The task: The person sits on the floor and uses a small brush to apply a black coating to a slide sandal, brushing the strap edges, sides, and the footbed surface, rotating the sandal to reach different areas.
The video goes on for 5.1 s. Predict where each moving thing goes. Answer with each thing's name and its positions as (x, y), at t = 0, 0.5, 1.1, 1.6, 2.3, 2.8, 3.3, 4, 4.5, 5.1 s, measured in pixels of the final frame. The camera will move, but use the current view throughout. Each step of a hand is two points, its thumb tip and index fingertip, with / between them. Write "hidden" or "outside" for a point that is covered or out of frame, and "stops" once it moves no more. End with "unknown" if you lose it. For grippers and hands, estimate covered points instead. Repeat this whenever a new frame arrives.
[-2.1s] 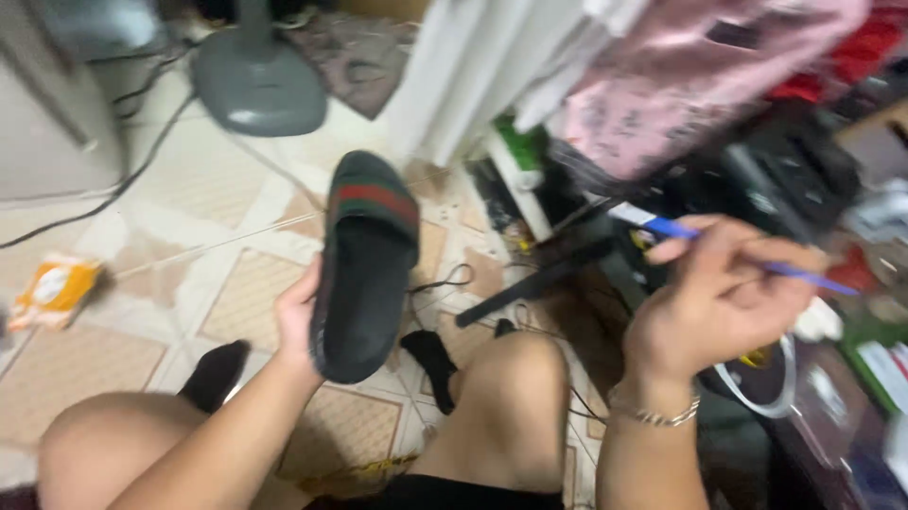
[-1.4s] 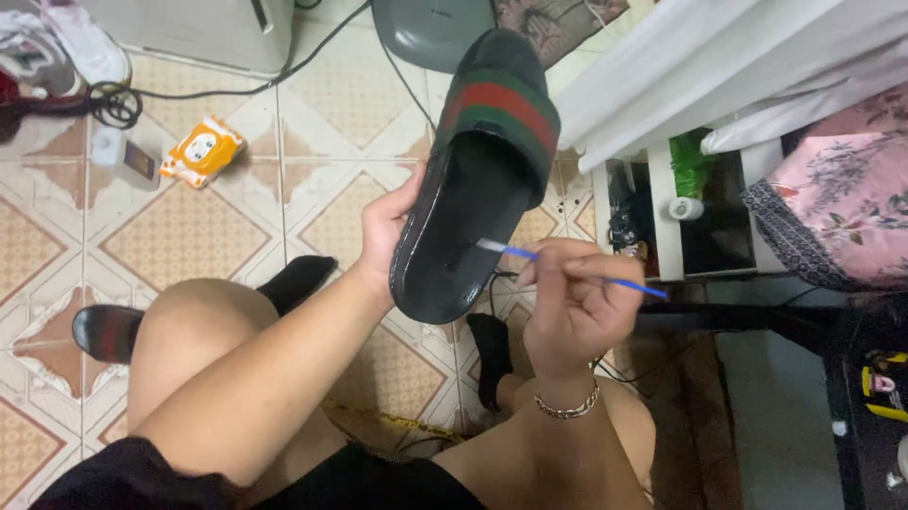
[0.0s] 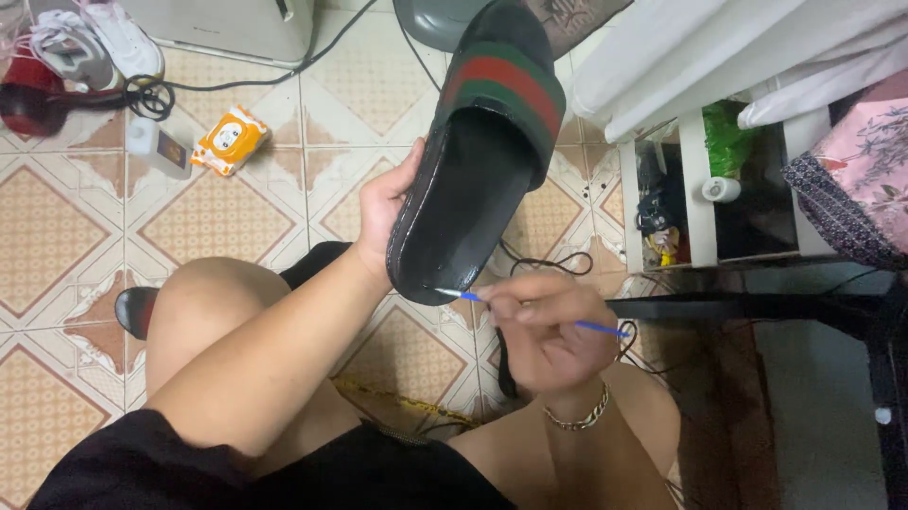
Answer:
small blue paintbrush: (531, 312) (547, 294) (568, 295) (580, 282) (564, 279) (546, 271) (535, 272) (553, 284) (573, 305) (606, 263)
left hand: (415, 140)/(469, 146) (414, 143)/(464, 139) (416, 143)/(461, 127) (421, 144)/(464, 120) (424, 155)/(460, 119) (427, 158)/(468, 118) (425, 160)/(462, 117) (413, 150)/(452, 109) (405, 140)/(447, 105) (409, 140)/(467, 146)
right hand: (497, 299)/(529, 309) (521, 275)/(545, 282) (534, 282)/(559, 286) (547, 265)/(573, 271) (536, 253)/(554, 266) (532, 246)/(539, 259) (510, 240)/(522, 254) (531, 253)/(546, 266) (546, 274)/(577, 288) (597, 243)/(624, 258)

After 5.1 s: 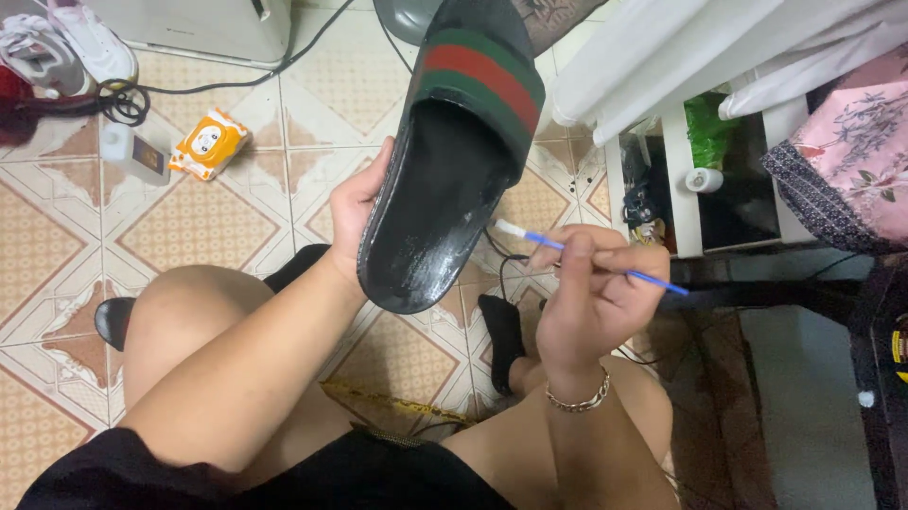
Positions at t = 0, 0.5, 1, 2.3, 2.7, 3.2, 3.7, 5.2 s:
black slide sandal with green and red strap: (450, 153) (450, 155) (445, 155) (442, 150) (447, 149) (450, 148) (455, 147) (463, 166)
small blue paintbrush: (590, 258) (574, 272) (591, 258) (572, 289) (557, 312) (560, 293) (561, 294) (565, 284)
left hand: (389, 140)/(447, 144) (388, 141)/(444, 143) (393, 143)/(458, 134) (375, 134)/(441, 137) (378, 133)/(441, 137) (381, 136)/(435, 128) (386, 141)/(430, 113) (404, 154)/(446, 125)
right hand: (580, 238)/(607, 252) (565, 254)/(595, 266) (588, 241)/(611, 265) (552, 258)/(583, 278) (526, 291)/(554, 297) (530, 267)/(559, 284) (535, 272)/(564, 283) (538, 260)/(567, 274)

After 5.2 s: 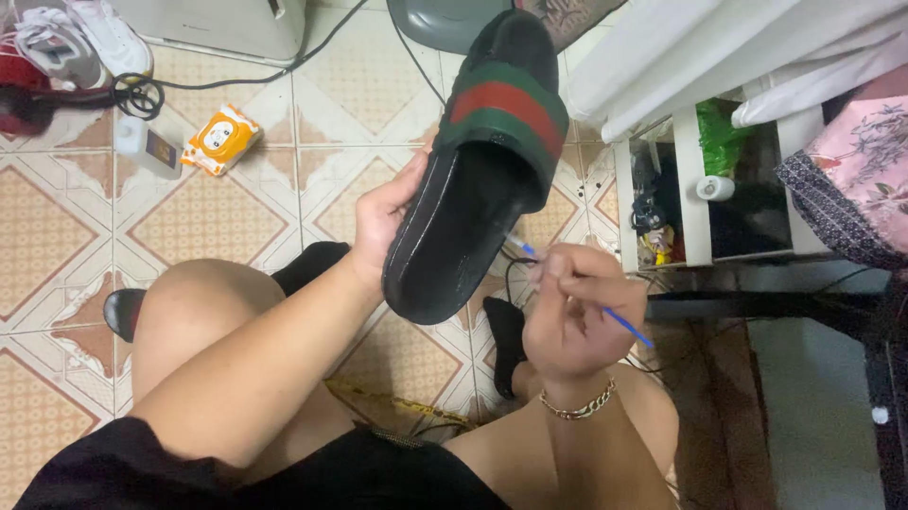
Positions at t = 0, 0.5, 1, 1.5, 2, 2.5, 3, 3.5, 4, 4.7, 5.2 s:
black slide sandal with green and red strap: (475, 167) (476, 169) (465, 157) (458, 149) (454, 147) (461, 152) (473, 178) (474, 185) (475, 187) (480, 197) (479, 198)
small blue paintbrush: (576, 289) (574, 286) (555, 287) (541, 292) (533, 301) (543, 304) (553, 288) (546, 274) (527, 273) (531, 255) (531, 261)
left hand: (417, 154)/(460, 126) (423, 160)/(463, 130) (408, 143)/(454, 136) (398, 138)/(449, 137) (393, 133)/(442, 126) (401, 139)/(440, 116) (415, 162)/(476, 172) (420, 171)/(473, 175) (426, 175)/(464, 145) (434, 189)/(470, 154) (436, 181)/(470, 141)
right hand: (549, 264)/(579, 279) (546, 259)/(572, 275) (529, 267)/(558, 277) (520, 278)/(548, 285) (511, 287)/(538, 293) (511, 286)/(533, 294) (529, 266)/(554, 272) (519, 244)/(531, 264) (511, 252)/(515, 262) (519, 236)/(520, 246) (518, 240)/(519, 253)

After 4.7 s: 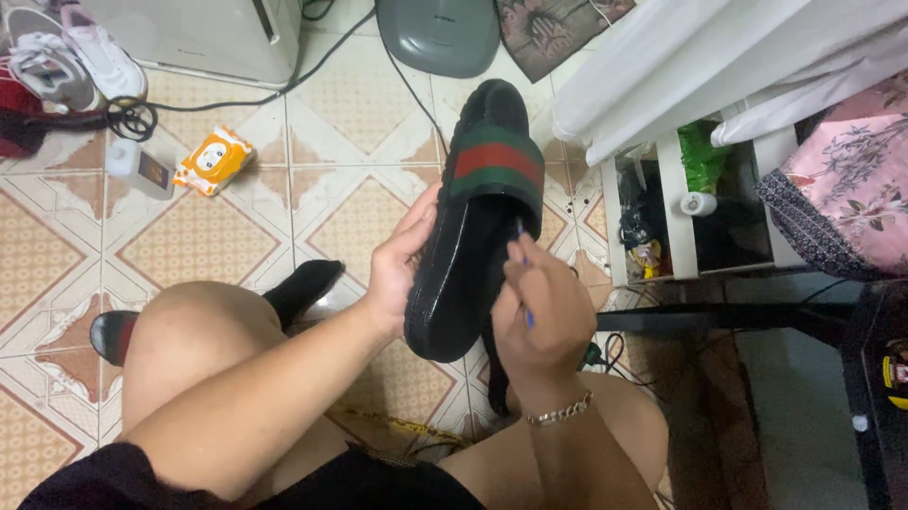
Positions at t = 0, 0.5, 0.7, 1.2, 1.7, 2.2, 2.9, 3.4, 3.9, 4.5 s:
small blue paintbrush: (524, 275) (523, 280) (525, 269) (545, 305) (546, 295) (559, 294) (553, 285) (547, 298) (530, 320) (531, 327)
left hand: (428, 212)/(462, 177) (430, 204)/(462, 165) (427, 207)/(460, 170) (418, 197)/(463, 182) (422, 200)/(469, 204) (423, 202)/(469, 204) (429, 207)/(473, 211) (432, 210)/(474, 211) (428, 208)/(470, 206) (429, 210)/(463, 205)
right hand: (511, 256)/(512, 266) (511, 260)/(511, 273) (514, 257)/(516, 261) (516, 286)/(540, 296) (519, 269)/(538, 284) (535, 268)/(552, 279) (531, 265)/(548, 282) (517, 276)/(539, 287) (506, 303)/(524, 326) (501, 305)/(523, 333)

